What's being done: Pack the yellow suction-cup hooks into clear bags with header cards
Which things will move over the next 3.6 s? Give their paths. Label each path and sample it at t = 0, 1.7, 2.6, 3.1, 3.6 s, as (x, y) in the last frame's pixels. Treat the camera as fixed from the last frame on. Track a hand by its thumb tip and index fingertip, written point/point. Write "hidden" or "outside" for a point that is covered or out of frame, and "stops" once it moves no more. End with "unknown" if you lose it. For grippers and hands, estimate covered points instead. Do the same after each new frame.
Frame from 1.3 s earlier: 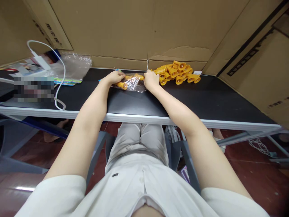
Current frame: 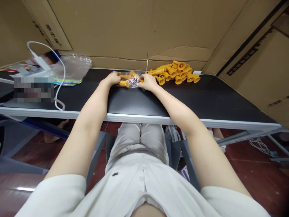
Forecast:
clear bag with header card: (129, 80) (127, 79) (122, 78) (124, 79) (126, 77)
right hand: (140, 84)/(139, 81) (141, 81)/(137, 83) (142, 80)/(138, 81) (143, 80)/(138, 80) (152, 77)/(152, 70)

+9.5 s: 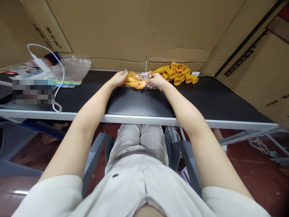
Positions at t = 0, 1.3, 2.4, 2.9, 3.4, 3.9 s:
clear bag with header card: (135, 80) (129, 80) (136, 90) stops
left hand: (128, 73)/(129, 72) (123, 76)/(121, 73) (130, 80)/(128, 79) (128, 77)/(127, 75) (127, 82)/(127, 80) (128, 82)/(128, 79)

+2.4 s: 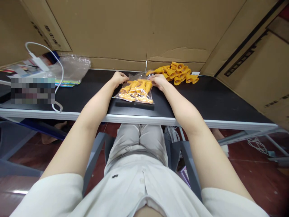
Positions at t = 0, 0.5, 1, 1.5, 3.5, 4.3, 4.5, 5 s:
clear bag with header card: (135, 90) (136, 89) (137, 89) (135, 90) hidden (202, 76) stops
left hand: (130, 79)/(128, 79) (128, 77)/(127, 74) (126, 81)/(127, 80) (128, 81)/(128, 79) (122, 79)/(124, 76) (123, 81)/(125, 78) stops

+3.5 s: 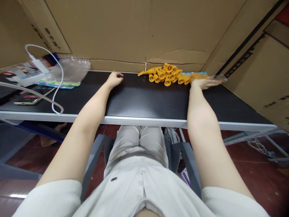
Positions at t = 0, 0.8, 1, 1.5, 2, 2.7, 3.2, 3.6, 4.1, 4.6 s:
clear bag with header card: (71, 72) (71, 72) (71, 72) (71, 72) (71, 72) (71, 72) (71, 72) (84, 65) (105, 54) (112, 64)
left hand: (122, 81)/(123, 78) (123, 83)/(125, 80) (122, 83)/(125, 80) (122, 84)/(124, 82) (121, 84)/(124, 80) (120, 83)/(121, 80) (90, 79)/(86, 75) unknown

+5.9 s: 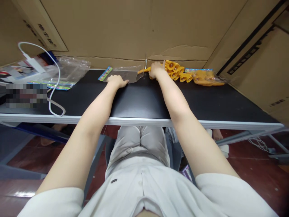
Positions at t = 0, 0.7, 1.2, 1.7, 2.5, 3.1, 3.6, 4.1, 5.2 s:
clear bag with header card: (120, 74) (121, 75) (119, 75) (118, 76) (122, 76) (131, 78) (136, 79) stops
yellow suction-cup hook: (147, 70) (146, 62) (146, 81) (146, 82) (145, 80) (139, 82) (138, 80) (134, 81) (131, 83)
left hand: (129, 81)/(119, 79) (127, 83)/(118, 79) (129, 79)/(127, 77) (134, 81)/(133, 78) (138, 81)/(139, 80) unknown
right hand: (147, 70)/(148, 66) (151, 68)/(152, 63) (149, 85)/(150, 82) (146, 86)/(150, 83) (144, 85)/(148, 82) (142, 86)/(144, 85) (141, 83)/(143, 82) (139, 86)/(140, 83) (138, 84)/(139, 79)

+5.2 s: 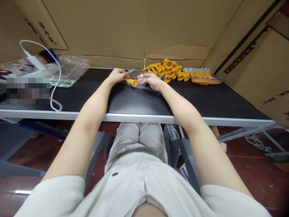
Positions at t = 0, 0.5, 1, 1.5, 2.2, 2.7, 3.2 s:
clear bag with header card: (135, 80) (129, 78) (125, 75) (123, 74) (122, 74) (127, 77) (133, 79)
yellow suction-cup hook: (130, 81) (120, 81) (118, 79) (117, 79) (116, 79) (121, 80) (126, 82)
yellow suction-cup hook: (154, 66) (154, 66) (154, 66) (151, 69) (152, 60) (143, 74) (136, 76)
left hand: (128, 77)/(129, 76) (119, 78)/(117, 73) (118, 76)/(113, 71) (116, 75)/(112, 70) (117, 77)/(112, 70) unknown
right hand: (137, 83)/(138, 78) (153, 73)/(147, 72) (148, 79)/(148, 72) (149, 73)/(151, 73) (154, 65)/(156, 62) (146, 77)/(147, 71) (141, 80)/(140, 76)

